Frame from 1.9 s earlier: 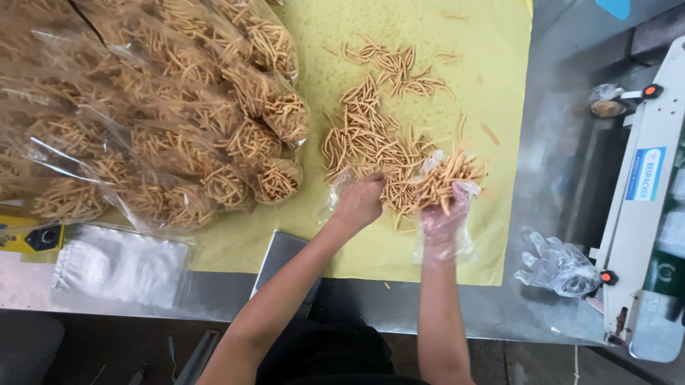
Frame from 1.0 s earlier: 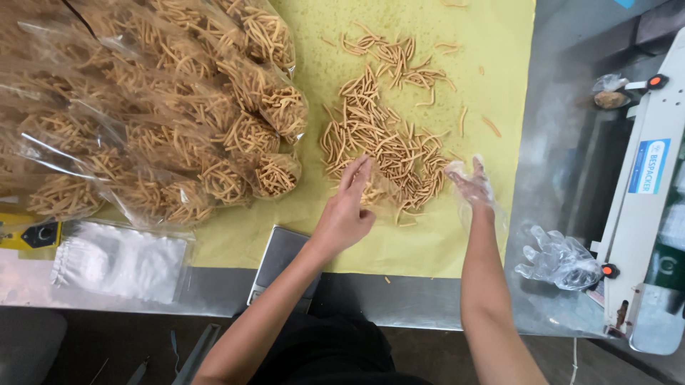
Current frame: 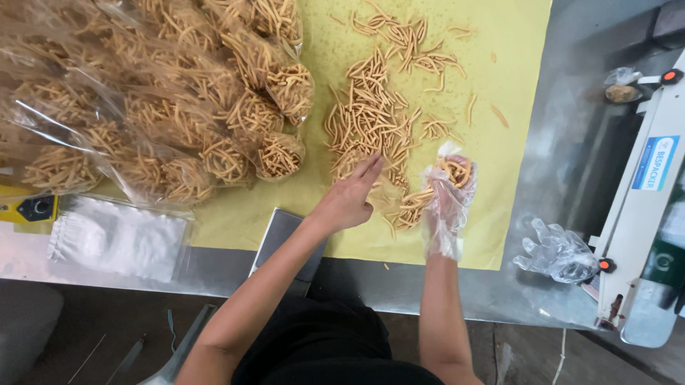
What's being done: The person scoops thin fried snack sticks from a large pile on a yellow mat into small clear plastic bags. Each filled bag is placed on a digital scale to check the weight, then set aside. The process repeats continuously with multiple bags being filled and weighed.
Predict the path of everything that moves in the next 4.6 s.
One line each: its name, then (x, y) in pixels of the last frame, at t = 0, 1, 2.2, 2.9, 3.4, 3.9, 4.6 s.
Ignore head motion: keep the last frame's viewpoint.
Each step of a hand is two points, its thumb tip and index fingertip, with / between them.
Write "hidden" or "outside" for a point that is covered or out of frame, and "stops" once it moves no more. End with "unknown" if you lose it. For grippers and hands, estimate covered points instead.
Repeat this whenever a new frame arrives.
clear plastic bag of snack sticks: (369, 180) (361, 188) (357, 170) (344, 225) (309, 263) (302, 251) (298, 266)
left hand: (361, 207)/(378, 159) (346, 202)/(353, 157) (372, 200)/(374, 148) (343, 273)/(363, 229) (298, 301)/(309, 255) (301, 293)/(297, 249) (273, 323)/(281, 301)
right hand: (434, 177)/(449, 167) (378, 235)/(415, 200) (410, 173)/(438, 154) (461, 185)/(466, 169) (404, 156)/(430, 138) (386, 176)/(396, 156) (421, 205)/(421, 204)

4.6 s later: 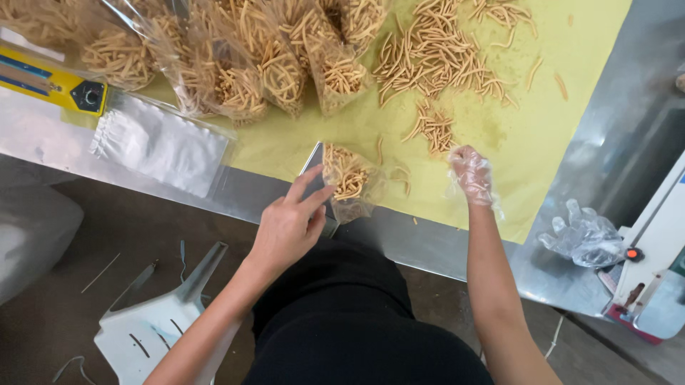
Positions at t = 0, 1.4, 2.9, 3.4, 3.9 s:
clear plastic bag of snack sticks: (350, 180) (350, 180) (425, 36) outside hidden
left hand: (320, 211)/(332, 189) (295, 220)/(302, 197) outside outside (155, 148)/(135, 143)
right hand: (456, 155)/(456, 155) (355, 161)/(353, 152) (445, 209)/(445, 202) (430, 195)/(432, 182) (413, 181)/(415, 169)

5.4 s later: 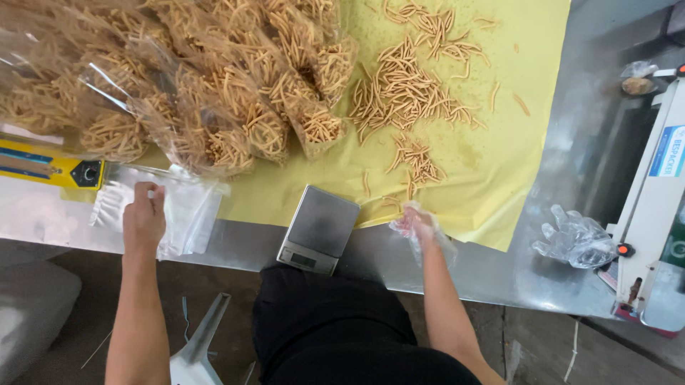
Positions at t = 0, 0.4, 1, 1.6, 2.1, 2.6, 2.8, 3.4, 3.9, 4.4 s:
clear plastic bag of snack sticks: (177, 212) (174, 202) (202, 196) hidden hidden (397, 137) (405, 118) (390, 76) (395, 110) (414, 122)
loose pile of fried snack sticks: (407, 94) (407, 94) (407, 97) (438, 63) (448, 64) (461, 91) (461, 91) (457, 96) (441, 129) (471, 132)
left hand: (165, 194)/(154, 192) (168, 182)/(164, 175) (181, 172)/(179, 170) (164, 163)/(170, 148) (274, 188)/(287, 171) (383, 160)/(399, 135) (394, 141)/(407, 116) (401, 106)/(408, 86) (410, 128)/(415, 106) (426, 134)/(439, 116)
right hand: (410, 207)/(406, 211) (373, 211)/(375, 186) (368, 122)/(345, 114) (354, 66)/(360, 33) (404, 15)/outside (552, 93)/(536, 82) (536, 48)/(526, 40) (447, 57)/(450, 13) (437, 147)/(440, 110) (506, 126)/(518, 116)

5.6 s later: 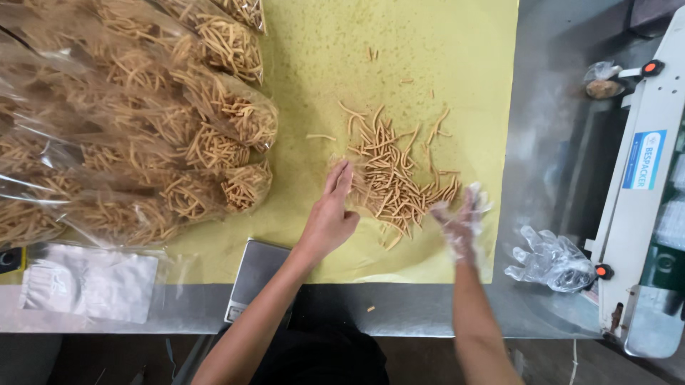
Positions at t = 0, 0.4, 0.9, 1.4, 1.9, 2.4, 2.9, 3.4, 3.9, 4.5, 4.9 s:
clear plastic bag of snack sticks: (348, 182) (350, 182) (349, 182) (334, 176) (339, 183) (337, 181) (325, 176) (319, 196) (311, 195) (297, 221) (289, 221)
loose pile of fried snack sticks: (394, 180) (382, 150) (378, 163) (374, 175) (375, 163) (374, 146) (371, 156) (381, 181) (381, 171) stops
left hand: (350, 213)/(349, 157) (341, 215)/(342, 163) (339, 208)/(345, 160) (352, 212)/(358, 160) (330, 230)/(336, 178) (313, 220)/(325, 169) (317, 239)/(332, 187) (325, 235)/(334, 190) (324, 226)/(330, 181) (296, 299)/(315, 248) (293, 285)/(309, 237)
right hand: (429, 212)/(470, 188) (351, 175)/(387, 140) (382, 180)/(384, 165) (368, 196)/(397, 160) (361, 227)/(407, 208) (392, 116)/(419, 88) (345, 198)/(320, 164) (409, 158)/(414, 148) (339, 244)/(358, 202) (300, 211)/(296, 184) (302, 84)/(290, 69)

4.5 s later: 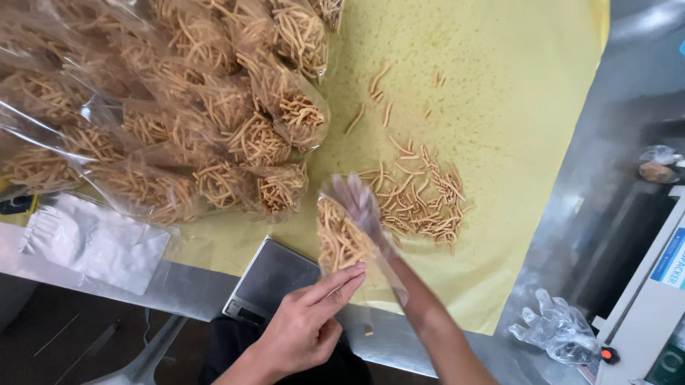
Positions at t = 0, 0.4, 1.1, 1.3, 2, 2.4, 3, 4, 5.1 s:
clear plastic bag of snack sticks: (345, 241) (329, 239) (341, 231) (340, 232) (358, 234) (356, 234) (348, 229) (309, 298) (280, 318)
loose pile of fried snack sticks: (420, 198) (420, 198) (414, 193) (416, 208) (417, 217) (416, 210) (414, 241) (411, 203) (411, 203)
left hand: (328, 320)/(361, 275) (322, 302)/(349, 257) (334, 283)/(359, 243) (334, 283)/(362, 244) (339, 273)/(361, 233) (344, 285)/(361, 238) (348, 274)/(352, 227) (294, 360)/(316, 329) (252, 380)/(267, 361)
right hand: (326, 217)/(331, 191) (353, 88)/(346, 71) (403, 176)/(392, 164) (435, 210)/(457, 183) (394, 240)/(393, 208) (403, 220)/(405, 195) (405, 252)/(433, 232) (447, 204)/(463, 202) (444, 218)/(444, 216)

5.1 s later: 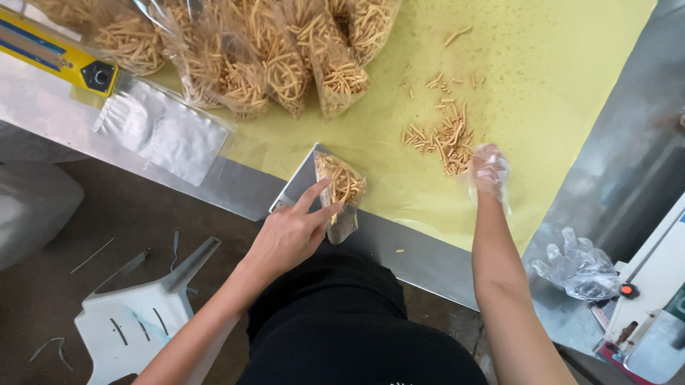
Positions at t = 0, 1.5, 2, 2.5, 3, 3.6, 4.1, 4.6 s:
clear plastic bag of snack sticks: (340, 190) (336, 185) (336, 185) (336, 185) (336, 185) (341, 161) outside hidden
left hand: (321, 226)/(337, 207) (274, 215)/(282, 189) (266, 226)/(268, 200) (277, 220)/(283, 193) (287, 224)/(300, 200) (375, 159)/(380, 151) outside outside
right hand: (482, 151)/(483, 149) (481, 170)/(488, 171) (460, 137)/(467, 143) (397, 209)/(401, 203) (412, 210)/(412, 214) (451, 228)/(461, 228) (506, 250)/(519, 251) (472, 211)/(479, 209)

